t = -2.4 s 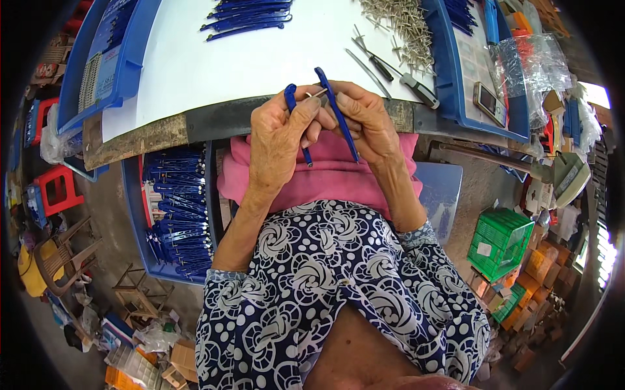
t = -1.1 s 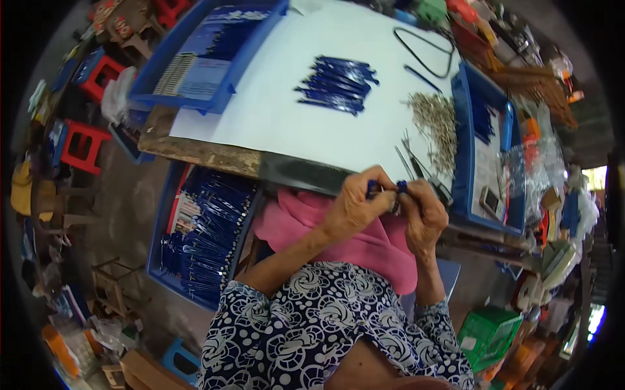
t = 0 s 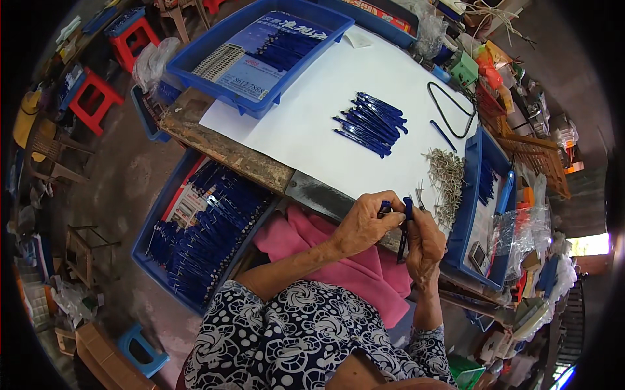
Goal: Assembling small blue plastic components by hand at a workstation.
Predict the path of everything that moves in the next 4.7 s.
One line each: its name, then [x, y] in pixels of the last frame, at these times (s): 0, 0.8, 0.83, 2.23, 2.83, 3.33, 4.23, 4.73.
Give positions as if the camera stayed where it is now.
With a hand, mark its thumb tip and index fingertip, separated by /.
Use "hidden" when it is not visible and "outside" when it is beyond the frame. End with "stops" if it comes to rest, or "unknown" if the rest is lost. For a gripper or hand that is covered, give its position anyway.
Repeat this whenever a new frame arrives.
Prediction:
blue plastic eyeglass temple arm: [384, 209] [373, 223] [374, 223] [392, 221] [380, 199] [376, 199] [397, 215] [390, 207]
blue plastic eyeglass temple arm: [405, 229] [407, 238] [408, 239] [410, 204] [406, 215] [403, 226] [415, 222] [421, 204]
left hand: [403, 217]/[403, 217] [400, 215]/[400, 218] [401, 216]/[401, 219] [401, 223]/[400, 221] [401, 207]/[399, 208] [398, 205]/[396, 207] [406, 224]/[404, 222] [402, 222]/[400, 218]
right hand: [413, 220]/[413, 206] [414, 226]/[412, 206] [415, 226]/[412, 207] [416, 212]/[408, 205] [406, 214]/[406, 201] [405, 233]/[407, 205] [427, 206]/[410, 205] [446, 205]/[413, 197]

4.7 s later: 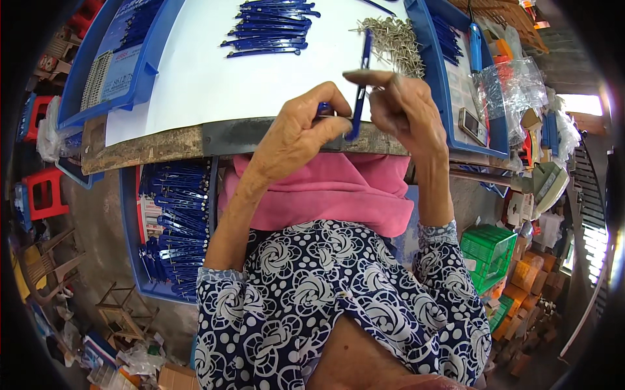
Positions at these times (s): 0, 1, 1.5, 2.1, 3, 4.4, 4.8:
blue plastic eyeglass temple arm: [322, 108] [305, 119] [315, 140] [311, 147] [322, 145] [313, 124] [318, 122]
blue plastic eyeglass temple arm: [361, 88] [342, 111] [334, 139] [340, 145] [342, 145] [358, 125] [341, 156]
left hand: [346, 121]/[343, 116] [320, 103]/[316, 97] [308, 120]/[308, 109] [315, 121]/[315, 112] [335, 134]/[346, 111] [338, 133]/[340, 134] [339, 134]/[340, 134]
right hand: [396, 76]/[348, 83] [338, 129]/[344, 124] [316, 138]/[335, 147] [323, 134]/[332, 147] [351, 124]/[340, 135] [343, 134]/[334, 122] [347, 133]/[340, 129]

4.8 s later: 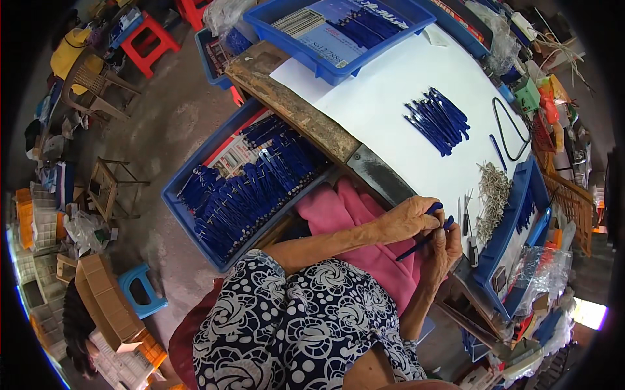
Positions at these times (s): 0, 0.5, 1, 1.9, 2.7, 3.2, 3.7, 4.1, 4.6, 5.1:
blue plastic eyeglass temple arm: [432, 209] [432, 202] [420, 201] [419, 202] [412, 199] [411, 198] [414, 200] stops
blue plastic eyeglass temple arm: [425, 240] [439, 224] [437, 221] [412, 221] [406, 216] [404, 213] [407, 217] [410, 216] stops
left hand: [438, 225]/[438, 226] [428, 223]/[434, 200] [414, 238]/[411, 219] [395, 219]/[392, 209] [387, 206]/[389, 202] [387, 202]/[385, 198] [392, 204]/[388, 200] [395, 202]/[394, 198] [399, 202]/[395, 197] [394, 203]/[392, 199]
right hand: [441, 229]/[436, 223] [442, 220]/[438, 223] [432, 216]/[430, 219] [409, 224]/[434, 196] [410, 229]/[430, 199] [411, 231]/[431, 201] [415, 234]/[433, 203] [422, 230]/[433, 201] stops

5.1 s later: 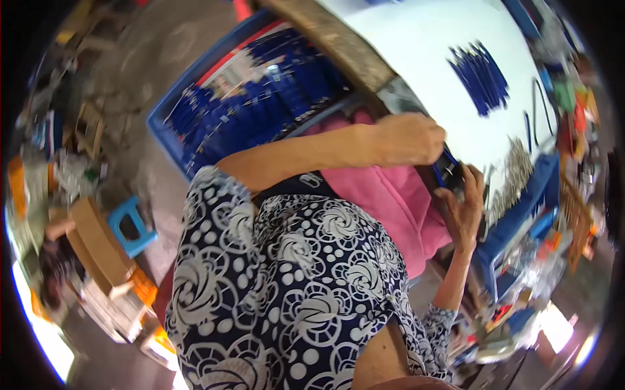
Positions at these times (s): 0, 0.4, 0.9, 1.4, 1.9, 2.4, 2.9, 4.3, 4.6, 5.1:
blue plastic eyeglass temple arm: [446, 153] [437, 144] [410, 105] [432, 137] [428, 132] [383, 78] [413, 114] [408, 104] [413, 119] [383, 78]
blue plastic eyeglass temple arm: [436, 174] [429, 161] [400, 123] [423, 155] [417, 147] [375, 93] [404, 128] [401, 117] [406, 129] [377, 89]
small metal pin: [450, 171] [446, 168] [420, 131] [441, 162] [436, 156] [395, 101] [423, 139] hidden [424, 141] [396, 102]
left hand: [420, 151]/[419, 146] [417, 144]/[418, 139] [384, 104]/[393, 98] [407, 131]/[411, 128] [402, 121]/[407, 118] [358, 77]/[363, 73] [384, 105]/[390, 103] [374, 91]/[380, 90] [383, 107]/[388, 104] [353, 71]/[359, 69]
right hand: [440, 188]/[463, 165] [434, 190]/[459, 159] [406, 151]/[434, 126] [424, 177]/[452, 152] [419, 169]/[445, 147] [385, 121]/[411, 100] [407, 152]/[430, 131] [411, 140]/[423, 129] [414, 152]/[430, 138] [402, 122]/[409, 119]

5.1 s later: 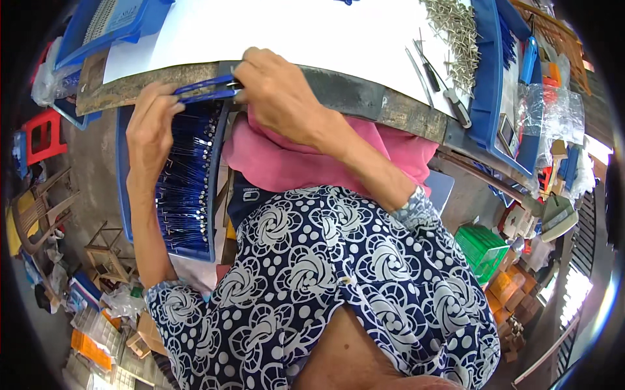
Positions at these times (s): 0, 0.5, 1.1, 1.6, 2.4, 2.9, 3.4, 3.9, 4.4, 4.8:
blue plastic eyeglass temple arm: [202, 84] [289, 80] [231, 84] [306, 80] [217, 85] [312, 83] [266, 80] [248, 100] [267, 105] [284, 85]
blue plastic eyeglass temple arm: [207, 97] [290, 94] [234, 96] [307, 92] [221, 94] [313, 94] [265, 91] [254, 105] [276, 104] [294, 85]
small metal pin: [234, 86] [319, 90] [261, 86] [333, 89] [247, 85] [341, 92] [294, 87] [273, 85] [264, 80] [283, 59]
left hand: [180, 105]/[179, 101] [248, 95]/[248, 90] [203, 102]/[202, 97] [265, 101]/[267, 93] [191, 106]/[193, 102] [282, 97]/[280, 89] [234, 96]/[236, 82] [228, 121]/[228, 100] [277, 135]/[279, 122] [293, 113]/[295, 102]
right hand: [259, 93]/[258, 87] [326, 100]/[325, 81] [274, 95]/[273, 81] [340, 98]/[334, 78] [268, 93]/[264, 86] [350, 103]/[352, 83] [306, 94]/[306, 78] [291, 87]/[281, 72] [294, 75]/[277, 57] [314, 50]/[302, 27]

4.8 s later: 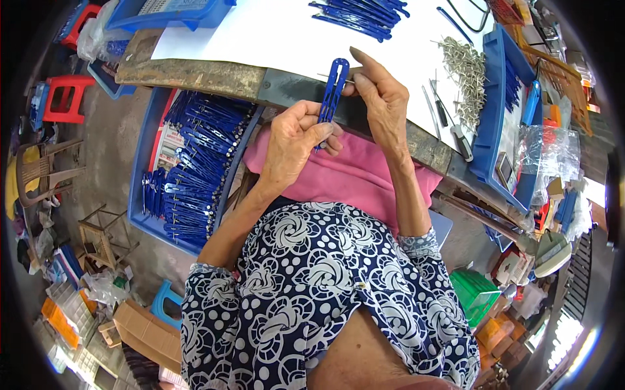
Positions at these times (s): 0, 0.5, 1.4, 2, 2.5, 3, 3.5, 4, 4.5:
blue plastic eyeglass temple arm: [326, 99] [351, 90] [375, 101] [377, 99] [378, 97] [373, 89] [372, 93] [367, 94] [361, 79]
blue plastic eyeglass temple arm: [334, 101] [359, 92] [382, 104] [384, 103] [385, 100] [381, 92] [381, 96] [375, 96] [371, 81]
small metal pin: [330, 78] [355, 67] [377, 77] [379, 75] [380, 74] [377, 66] [374, 69] [366, 71] [364, 59]
left hand: [330, 124]/[332, 116] [353, 116]/[355, 106] [374, 125]/[376, 117] [379, 121]/[380, 115] [377, 120]/[378, 114] [376, 112]/[375, 107] [371, 112]/[372, 111] [368, 113]/[369, 113] [360, 99]/[356, 98]
right hand: [356, 76]/[350, 54] [377, 76]/[367, 61] [384, 76]/[392, 55] [387, 76]/[383, 69] [390, 73]/[395, 56] [387, 80]/[389, 61] [381, 70]/[393, 50] [377, 62]/[381, 51] [372, 76]/[380, 51]

